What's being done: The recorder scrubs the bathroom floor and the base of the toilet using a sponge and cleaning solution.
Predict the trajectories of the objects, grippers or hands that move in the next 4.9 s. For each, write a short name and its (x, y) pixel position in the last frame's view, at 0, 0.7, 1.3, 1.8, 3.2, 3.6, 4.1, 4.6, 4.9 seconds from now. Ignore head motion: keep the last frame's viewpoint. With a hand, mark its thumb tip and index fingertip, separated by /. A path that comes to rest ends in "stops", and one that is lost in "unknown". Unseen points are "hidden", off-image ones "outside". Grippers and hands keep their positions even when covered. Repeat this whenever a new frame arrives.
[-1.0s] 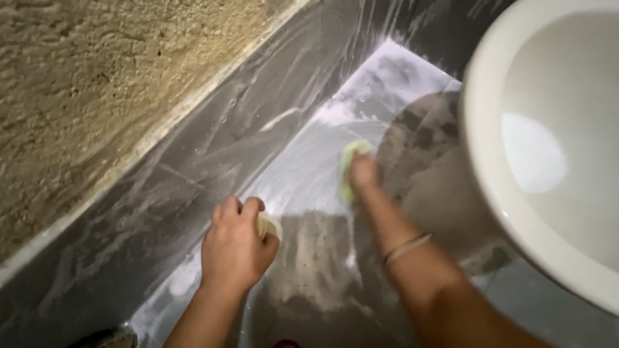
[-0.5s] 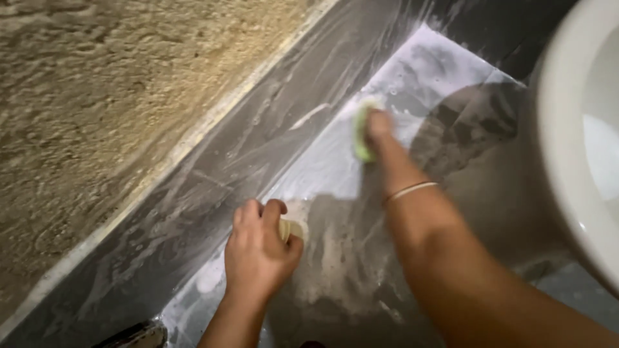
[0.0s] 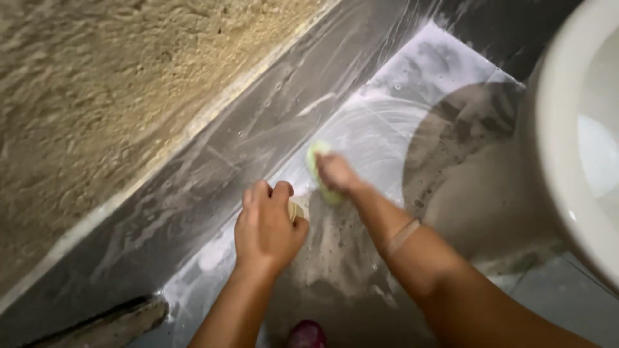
green scrub brush: (322, 172) (353, 144) (323, 193) (283, 223) (243, 285) (213, 287) (221, 327) (199, 338) (250, 281)
small pale yellow plastic cup: (297, 211) (274, 230) (185, 258) (188, 237) (164, 231) (153, 234) stops
left hand: (296, 218)/(287, 198) (276, 234)/(266, 211) (188, 263)/(171, 236) (197, 246)/(175, 211) (167, 242)/(159, 205) (158, 246)/(147, 213) (159, 249)/(146, 214) (161, 244)/(147, 210) (161, 244)/(146, 211)
right hand: (318, 158)/(323, 172) (357, 117)/(355, 137) (308, 170)/(314, 190) (277, 235)/(290, 240) (215, 293)/(239, 291) (178, 309)/(199, 300) (217, 344)/(237, 333) (178, 343)/(195, 332) (227, 287)/(249, 287)

